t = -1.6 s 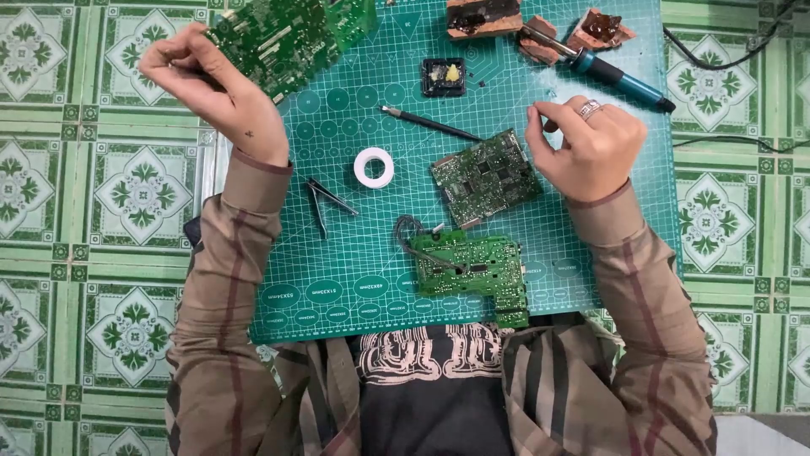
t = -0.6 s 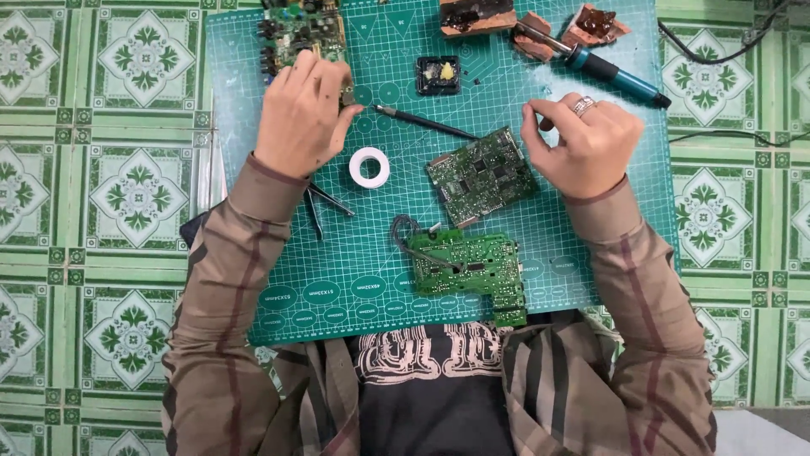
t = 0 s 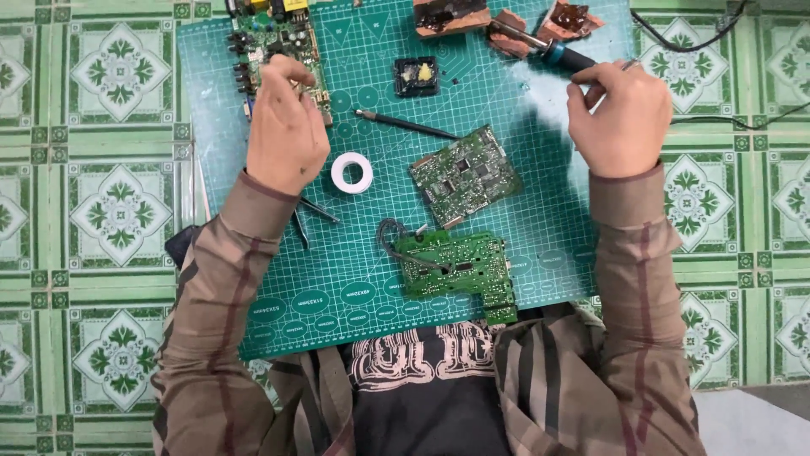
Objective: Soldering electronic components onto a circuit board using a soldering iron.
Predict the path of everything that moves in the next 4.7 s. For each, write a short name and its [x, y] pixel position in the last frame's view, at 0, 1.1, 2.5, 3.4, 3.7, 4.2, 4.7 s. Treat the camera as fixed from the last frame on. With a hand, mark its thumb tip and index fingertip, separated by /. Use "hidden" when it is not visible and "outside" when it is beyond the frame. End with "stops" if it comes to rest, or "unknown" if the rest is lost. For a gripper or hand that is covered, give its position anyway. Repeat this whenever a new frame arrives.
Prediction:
teal soldering iron: [572, 58] [640, 26] [588, 68] [563, 131] [564, 129] [556, 132] [553, 133]
large green circuit board with ports: [278, 57] [279, 47] [290, 75] stops
metal tweezers: hidden hidden [386, 148] [413, 168] [411, 170] stops
left hand: [302, 98]/[304, 79] [324, 96]/[322, 72] [405, 151]/[409, 131] [414, 170]/[418, 161] [414, 173]/[420, 164] stops
right hand: [580, 87]/[579, 86] [644, 48]/[654, 21] [615, 56]/[601, 54] [579, 107]/[570, 117] [582, 103]/[571, 113] [567, 106]/[557, 121] [562, 108]/[551, 123]

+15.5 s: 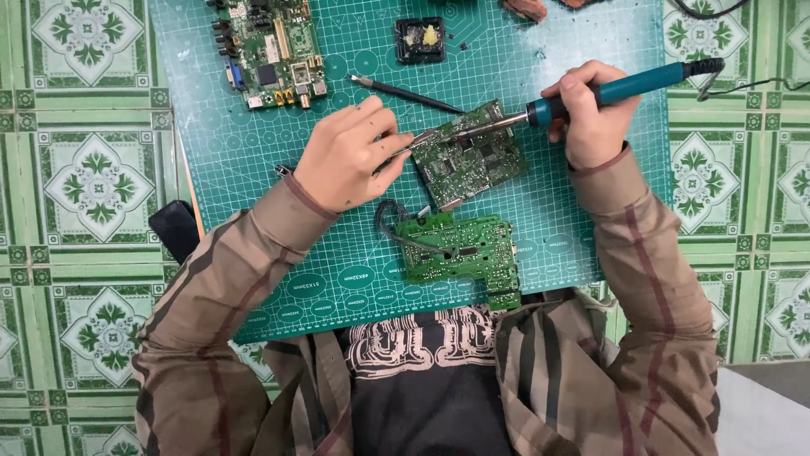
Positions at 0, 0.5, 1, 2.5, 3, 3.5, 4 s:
teal soldering iron: [559, 106] [562, 105] [561, 104] [566, 102] [559, 116] [558, 118] [557, 126]
right hand: [568, 78]/[563, 95] [573, 76]/[565, 92] [570, 76]/[562, 93] [577, 72]/[569, 92] [560, 93]/[558, 110] [558, 95]/[555, 109] [556, 104]/[559, 114]

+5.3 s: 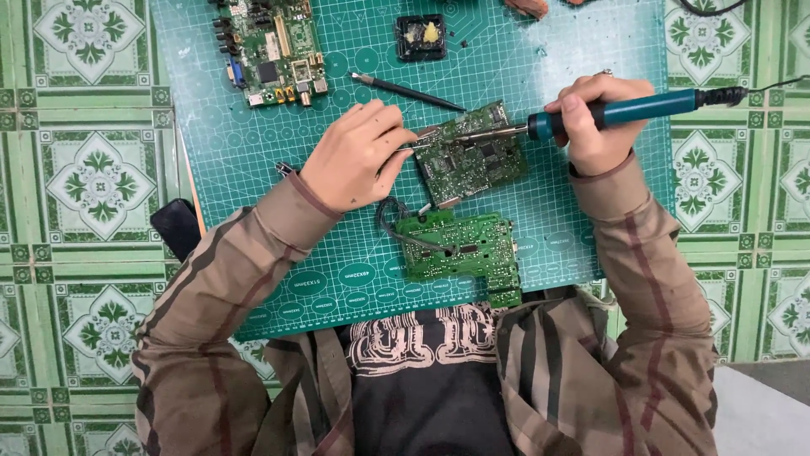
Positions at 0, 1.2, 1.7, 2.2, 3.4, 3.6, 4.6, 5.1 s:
teal soldering iron: [564, 122] [571, 114] [569, 113] [588, 89] [580, 75] stops
metal tweezers: [410, 146] [404, 128] [392, 121] hidden [383, 37] [382, 37] [377, 36] [379, 44]
left hand: [406, 147]/[412, 138] [398, 132]/[402, 125] [390, 125]/[394, 115] [297, 67]/[306, 42] [355, 70]/[380, 43] [354, 69]/[380, 43] [350, 57]/[372, 32] [353, 64]/[375, 40]
right hand: [566, 98]/[565, 108] [576, 89]/[571, 101] [575, 87]/[568, 98] [608, 59]/[590, 72] [590, 50]/[581, 61] stops

